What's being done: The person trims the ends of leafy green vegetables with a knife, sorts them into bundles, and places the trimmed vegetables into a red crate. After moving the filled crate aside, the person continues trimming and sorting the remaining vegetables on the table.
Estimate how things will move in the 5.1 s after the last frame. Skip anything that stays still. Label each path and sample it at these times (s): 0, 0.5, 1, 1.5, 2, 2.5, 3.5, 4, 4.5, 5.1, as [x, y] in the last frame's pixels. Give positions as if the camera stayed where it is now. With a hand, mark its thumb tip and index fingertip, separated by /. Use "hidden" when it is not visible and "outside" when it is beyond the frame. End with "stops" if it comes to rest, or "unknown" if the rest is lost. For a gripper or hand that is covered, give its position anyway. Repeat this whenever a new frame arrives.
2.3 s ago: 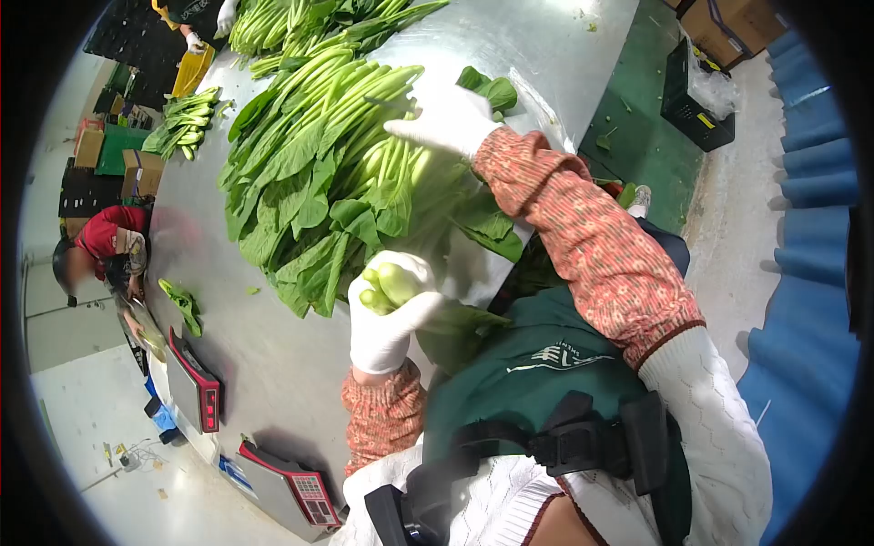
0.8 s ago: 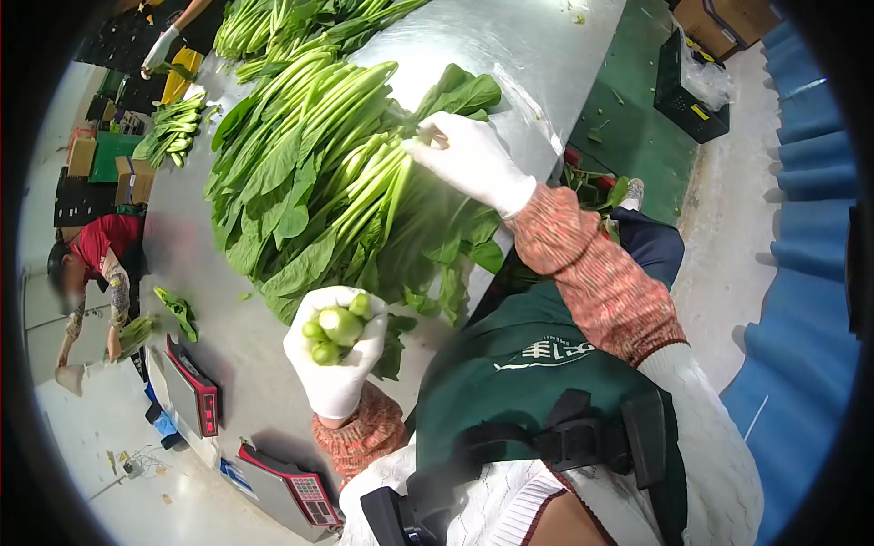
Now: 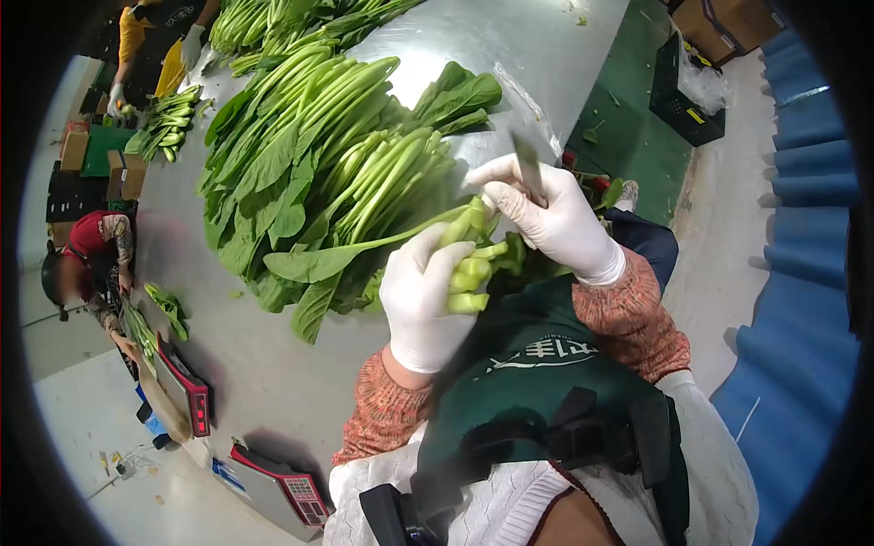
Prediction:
utility knife with orange handle: [530, 171] [524, 202] [447, 130] [496, 169] [498, 246] [548, 215] [559, 193] [587, 178] [509, 260] [538, 234]
bunch of leafy greens: [462, 273] [487, 296] [474, 330] [402, 330] [453, 304] [465, 283] [464, 253] [384, 294] [313, 376] [289, 370]
left hand: [469, 273]/[469, 244] [501, 292]/[507, 271] [482, 336]/[488, 274] [402, 313]/[383, 283] [471, 320]/[472, 288] [487, 308]/[485, 274] [504, 252]/[467, 217] [240, 323]/[229, 263] [195, 421]/[178, 396] [199, 427]/[189, 409]
right hand: [486, 193]/[476, 185] [537, 204]/[524, 195] [427, 142]/[436, 150] [443, 206]/[443, 187] [508, 234]/[483, 206] [510, 243]/[489, 203] [509, 228]/[504, 198] [577, 192]/[574, 156] [475, 296]/[443, 255] [554, 227]/[561, 206]

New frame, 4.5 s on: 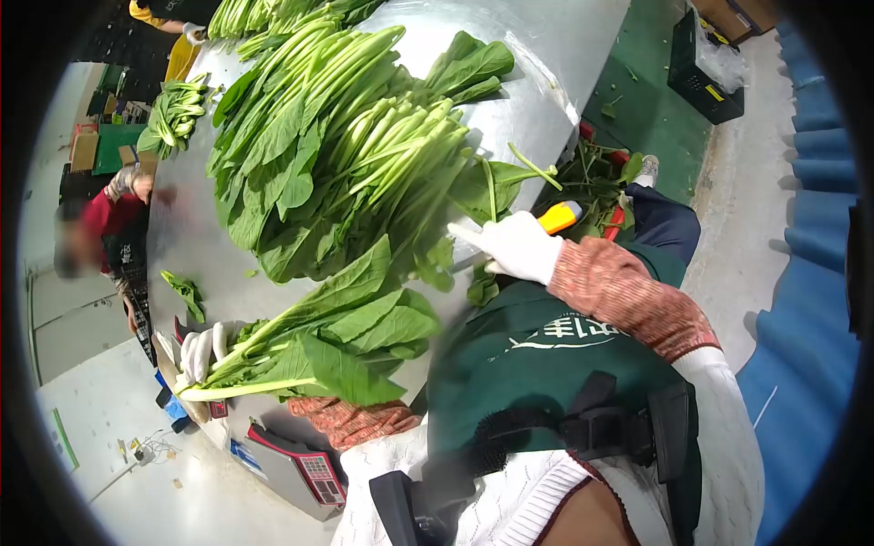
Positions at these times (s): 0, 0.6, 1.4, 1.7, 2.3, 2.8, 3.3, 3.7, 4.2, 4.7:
utility knife with orange handle: [526, 229] [556, 203] [590, 171] [556, 158] [448, 112] [496, 160] [524, 199] [513, 245] [518, 238] [519, 232]
bunch of leafy greens: [321, 348] [299, 343] [200, 270] stops
left hand: [202, 396]/[185, 371] [208, 405]/[199, 386] [189, 325]/[207, 326] [250, 323]/[257, 319] [365, 216]/[347, 183] [439, 255]/[437, 232] [445, 273]/[441, 259] [396, 240]/[378, 218] [464, 253]/[458, 247] [469, 253]/[468, 245]
right hand: [491, 266]/[457, 224] [573, 196]/[579, 176] [570, 195]/[570, 184] [543, 170]/[542, 151] [427, 127]/[440, 139] [473, 179]/[464, 188] [511, 210]/[508, 212] [508, 260]/[506, 238] [502, 241]/[487, 219] [493, 241]/[491, 235]

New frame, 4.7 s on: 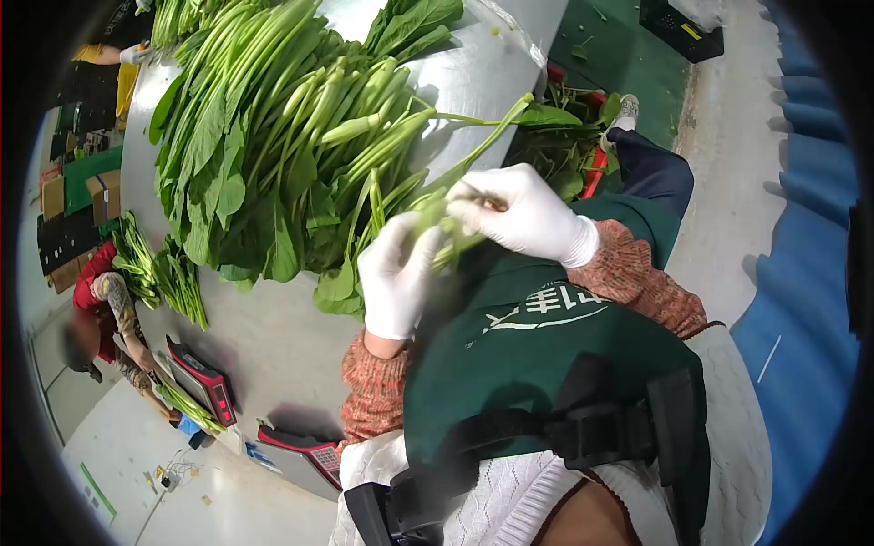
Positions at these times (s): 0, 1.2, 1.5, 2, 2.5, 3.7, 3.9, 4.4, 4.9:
utility knife with orange handle: [485, 201] [461, 219] [477, 207] [469, 211] [467, 206] [464, 205] [441, 211] [442, 189] [443, 194]
bunch of leafy greens: [430, 225] [425, 240] [378, 277] [411, 255] [402, 245] [338, 286] [354, 290] [364, 282] [303, 324]
left hand: [430, 230]/[429, 222] [441, 252]/[439, 233] [361, 246]/[379, 237] [424, 256]/[409, 230] [425, 254]/[407, 232] [356, 273]/[345, 268] [374, 277]/[353, 251] [389, 276]/[378, 254] [317, 310]/[293, 296]
right hand: [454, 215]/[452, 208] [476, 211]/[446, 182] [476, 212]/[461, 194] [439, 233]/[427, 212] [439, 227]/[416, 203] [459, 215]/[448, 201] [421, 231]/[431, 215] [445, 194]/[421, 176] [424, 209]/[430, 198]

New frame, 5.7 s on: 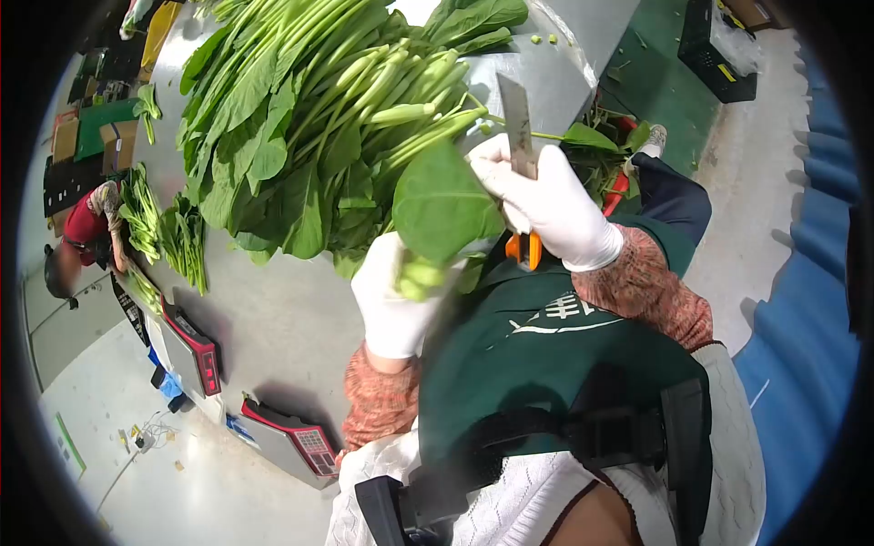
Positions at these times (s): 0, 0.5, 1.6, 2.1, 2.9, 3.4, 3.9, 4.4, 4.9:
utility knife with orange handle: [522, 157] [485, 208] [473, 119] [525, 182] [535, 168] [529, 125] [425, 119] [418, 152] [406, 85]
bunch of leafy greens: [423, 276] [412, 256] [298, 328] [439, 239] [434, 229] [364, 272] [320, 302] [272, 323] [276, 324]
left hand: [452, 258]/[428, 232] [430, 259]/[417, 221] [290, 317]/[265, 298] [450, 234]/[449, 175] [470, 230]/[457, 196] [347, 251]/[324, 215] [192, 345]/[177, 312] [236, 319]/[221, 289] [277, 292]/[257, 277]
right hand: [477, 168]/[468, 171] [506, 197]/[460, 142] [469, 127]/[460, 107] [502, 191]/[482, 164] [498, 212]/[458, 168] [502, 151]/[503, 141] [427, 127]/[414, 94] [438, 161]/[433, 148] [415, 91]/[409, 75]

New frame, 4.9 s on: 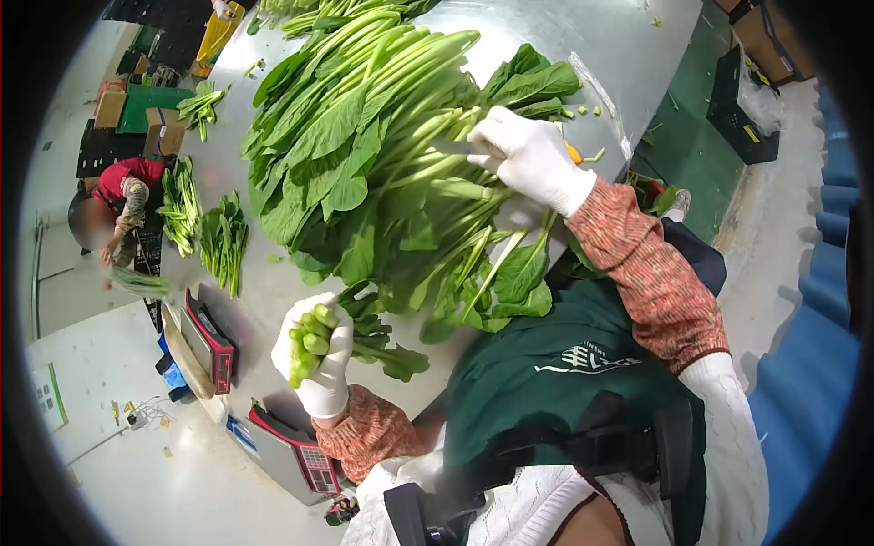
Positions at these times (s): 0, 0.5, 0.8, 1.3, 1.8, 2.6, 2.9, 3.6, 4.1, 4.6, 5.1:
utility knife with orange handle: [475, 149] [650, 231] [625, 245] [586, 265] [549, 198] [648, 105] [623, 177] [563, 247] [518, 238] [511, 259] [593, 135]
bunch of leafy greens: [335, 341] [445, 384] [533, 329] [531, 319] [410, 340] [381, 377] [406, 361] [452, 343] [435, 359] [455, 340] [353, 331]
left hand: [339, 313]/[324, 297] [443, 334]/[449, 328] [541, 313]/[545, 292] [553, 321]/[556, 295] [435, 334]/[427, 308] [407, 363]/[388, 344] [433, 346]/[420, 324] [484, 359]/[477, 330] [471, 383]/[463, 353] [492, 356]/[483, 321] [251, 342]/[237, 314]
right hand: [482, 156]/[479, 140] [594, 250]/[598, 262] [597, 270]/[589, 257] [561, 282]/[554, 255] [546, 211]/[548, 186] [589, 119]/[584, 95] [559, 212]/[546, 181] [540, 257]/[528, 244] [536, 235]/[488, 202] [455, 300]/[481, 260] [567, 166]/[579, 152]

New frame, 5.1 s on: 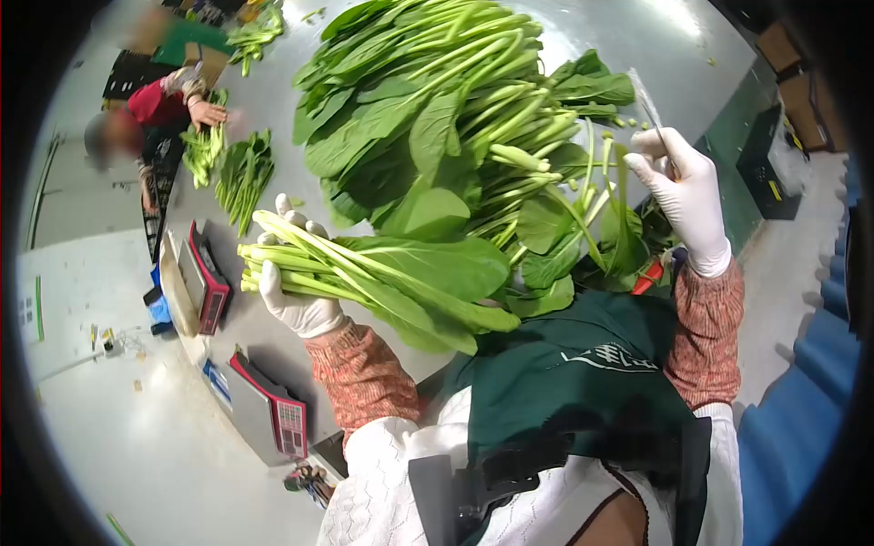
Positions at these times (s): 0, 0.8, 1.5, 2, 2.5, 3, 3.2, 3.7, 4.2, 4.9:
utility knife with orange handle: [658, 136] [604, 174] [455, 294] [462, 264] [468, 257] [493, 261] [517, 272] [579, 220] [577, 204] [593, 212]
bunch of leafy greens: [382, 277] [315, 304] [308, 304] [295, 262] [255, 191] stops
left hand: [269, 266]/[261, 232] [239, 327]/[227, 311] [237, 326]/[225, 312] [236, 269]/[238, 257] [269, 206]/[269, 207] [378, 235]/[371, 222] [416, 276]/[409, 258] [485, 254]/[492, 241] [540, 205]/[545, 189] [571, 225]/[556, 192]
right hand: [630, 158]/[642, 148] [573, 183]/[571, 168] [460, 298]/[456, 295] [457, 276]/[446, 266] [461, 268]/[453, 255] [491, 270]/[478, 257] [512, 282]/[499, 267] [568, 224]/[565, 199] [564, 204]/[566, 201] [589, 217]/[579, 207]

